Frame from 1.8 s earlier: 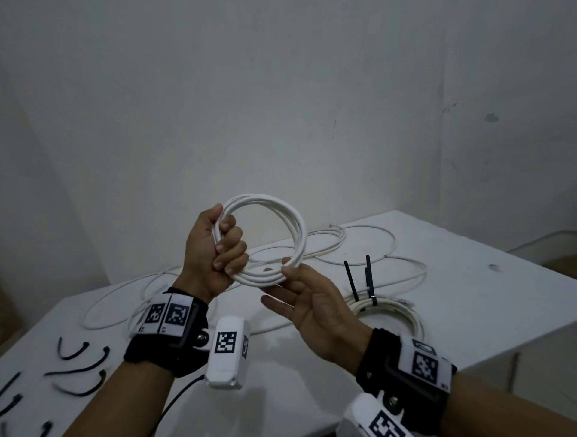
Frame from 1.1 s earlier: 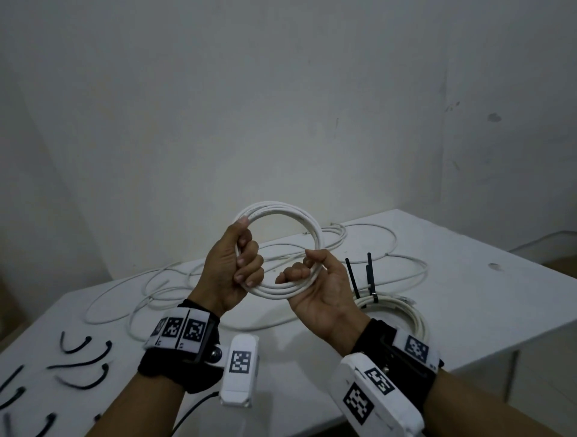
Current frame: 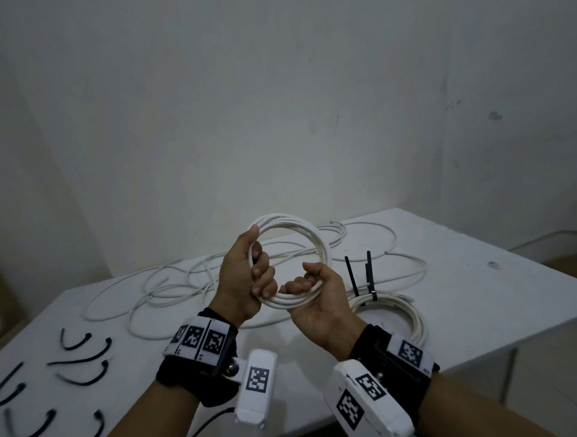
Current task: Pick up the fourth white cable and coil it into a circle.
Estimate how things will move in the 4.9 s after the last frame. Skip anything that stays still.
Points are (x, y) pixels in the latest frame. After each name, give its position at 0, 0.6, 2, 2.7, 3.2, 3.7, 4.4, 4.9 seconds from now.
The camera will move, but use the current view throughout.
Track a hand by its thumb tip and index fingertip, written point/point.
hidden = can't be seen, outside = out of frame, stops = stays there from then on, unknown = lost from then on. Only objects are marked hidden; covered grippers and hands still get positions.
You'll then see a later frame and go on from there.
coiled white cable: (288, 260) (290, 291) (297, 302) (288, 310) (279, 302) (277, 329) (276, 327) (268, 321)
left hand: (258, 225)/(255, 255) (283, 240)/(262, 261) (256, 213)/(253, 235) (280, 273)/(270, 281) (268, 264)/(260, 274) (274, 306)/(256, 310) (261, 267)/(251, 300) (255, 256)/(240, 286)
right hand: (299, 266)/(316, 280) (282, 265)/(286, 254) (292, 253)/(307, 265) (286, 270)/(284, 259) (274, 263)/(289, 262) (269, 303)/(287, 306) (268, 311)/(290, 309) (261, 278)/(270, 288)

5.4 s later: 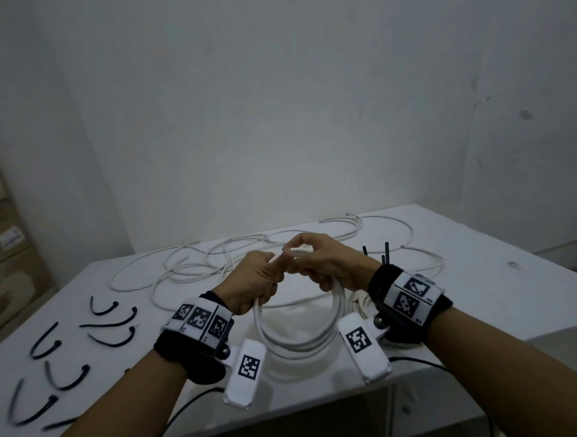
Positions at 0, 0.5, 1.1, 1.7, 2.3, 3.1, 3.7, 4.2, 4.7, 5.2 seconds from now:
coiled white cable: (298, 305) (304, 299) (304, 299) (302, 306) (296, 306) (285, 288) (290, 284) (295, 281) (298, 267) (291, 281)
left hand: (296, 245)/(288, 267) (276, 251)/(278, 272) (269, 265)/(287, 279) (271, 256)/(283, 263) (285, 255)/(273, 262) (261, 262)/(264, 264) (266, 265)/(264, 266) (271, 249)/(272, 257) (290, 269)/(283, 267) (273, 258)/(263, 273)
right hand: (288, 266)/(287, 255) (300, 256)/(301, 247) (310, 258)/(310, 248) (306, 264)/(299, 255) (296, 268)/(297, 262) (302, 269)/(311, 263) (312, 261)/(311, 269) (316, 252)/(326, 274) (313, 256)/(328, 274) (301, 272)/(311, 276)

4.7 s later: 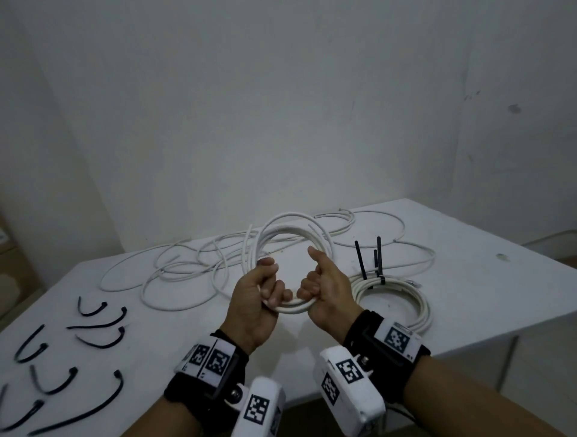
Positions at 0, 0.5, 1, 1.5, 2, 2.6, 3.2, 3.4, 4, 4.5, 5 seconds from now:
coiled white cable: (289, 263) (283, 278) (280, 288) (299, 269) (284, 275) (276, 288) (257, 259) (248, 250) (256, 264) (272, 265) (271, 273)
left hand: (281, 265)/(274, 264) (263, 255)/(253, 271) (267, 255)/(269, 265) (242, 270)/(268, 279) (265, 252)/(256, 268) (258, 234)/(246, 264) (215, 218)/(215, 250) (204, 217)/(208, 247) (210, 233)/(224, 258) (224, 242)/(244, 271) (230, 256)/(253, 263)
right hand: (305, 252)/(320, 270) (293, 268)/(303, 273) (297, 263)/(310, 272) (322, 262)/(329, 266) (296, 268)/(311, 274) (276, 278)/(284, 231) (330, 237)/(297, 263) (327, 267)/(310, 279) (289, 277)/(275, 280) (331, 247)/(293, 262) (316, 246)/(301, 258)

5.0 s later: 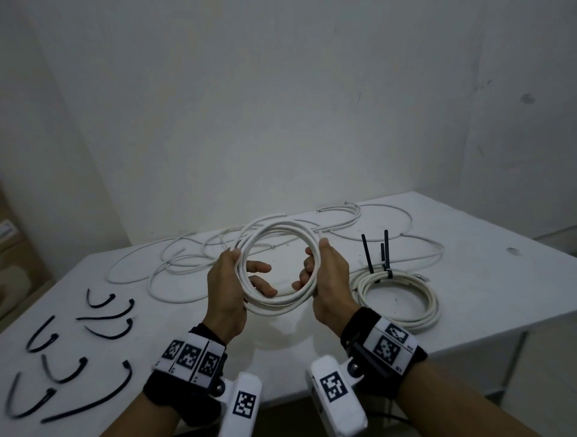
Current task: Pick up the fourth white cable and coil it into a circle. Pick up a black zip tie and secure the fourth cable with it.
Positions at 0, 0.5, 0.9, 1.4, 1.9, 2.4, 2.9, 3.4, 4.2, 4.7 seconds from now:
coiled white cable: (278, 266) (282, 276) (283, 286) (280, 295) (270, 309) (267, 313) (233, 336) (159, 350) (2, 373) (41, 350)
left hand: (236, 249)/(260, 255) (245, 248)/(254, 254) (257, 250)/(265, 255) (264, 251)/(265, 266) (266, 262)/(261, 282) (260, 272)/(252, 289) (231, 280)/(230, 292) (142, 280)/(135, 293) outside outside
right hand: (323, 239)/(307, 251) (316, 242)/(304, 248) (307, 237)/(312, 265) (282, 261)/(300, 276) (267, 273)/(272, 253) (274, 272)/(282, 277) (232, 284)/(238, 285) (152, 295)/(155, 290) (137, 354)/(129, 356) (95, 329)/(72, 331)

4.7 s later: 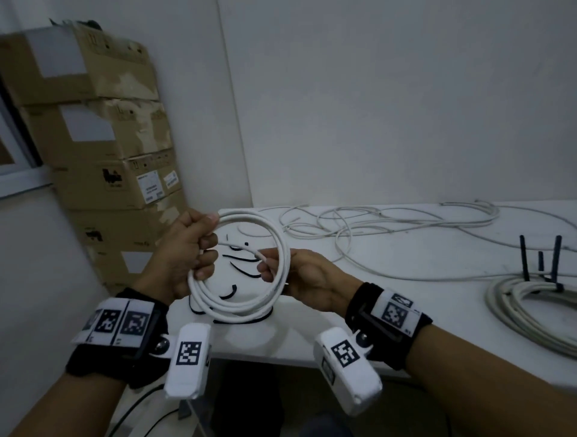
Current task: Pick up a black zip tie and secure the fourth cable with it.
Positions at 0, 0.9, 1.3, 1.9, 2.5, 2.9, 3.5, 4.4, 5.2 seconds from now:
coiled white cable: (240, 266) (265, 284) (237, 288) (281, 253) (322, 257) (331, 257) (333, 272) (328, 256) (319, 253)
long black zip tie: (252, 321) (252, 321) (247, 320) (336, 298) (411, 294) stops
left hand: (213, 213)/(203, 224) (255, 230)/(242, 241) (223, 237)/(209, 246) (247, 232)/(246, 247) (286, 248)/(289, 253) (297, 255)/(309, 260) (333, 233)/(311, 208) (306, 196)/(304, 229) (300, 199)/(293, 224)
right hand: (271, 262)/(259, 258) (330, 268)/(320, 269) (282, 322)/(262, 311) (343, 272)/(335, 276) (379, 239)/(353, 269) (363, 237)/(358, 245) (324, 230)/(327, 232) (340, 212)/(348, 221) (371, 218)/(371, 228)

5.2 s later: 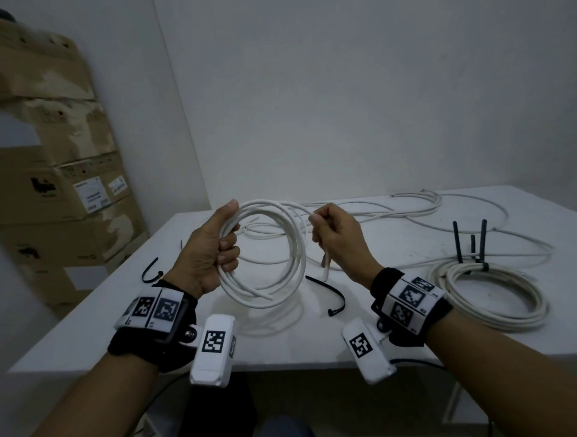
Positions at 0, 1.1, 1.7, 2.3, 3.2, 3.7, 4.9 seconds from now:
coiled white cable: (262, 254) (277, 259) (283, 249) (284, 270) (271, 250) (278, 253) (271, 255)
long black zip tie: (335, 291) (335, 291) (335, 291) (335, 291) (335, 291) (335, 291) (296, 266)
left hand: (237, 201)/(234, 226) (256, 207)/(259, 223) (241, 207)/(253, 231) (278, 216)/(280, 224) (260, 197)/(264, 208) (264, 197)/(270, 207) (266, 204)/(268, 213)
right hand: (313, 216)/(314, 226) (272, 217)/(286, 225) (281, 209)/(291, 221) (276, 227)/(292, 238) (303, 247)/(292, 253) (322, 213)/(291, 277) (302, 275)/(301, 273)

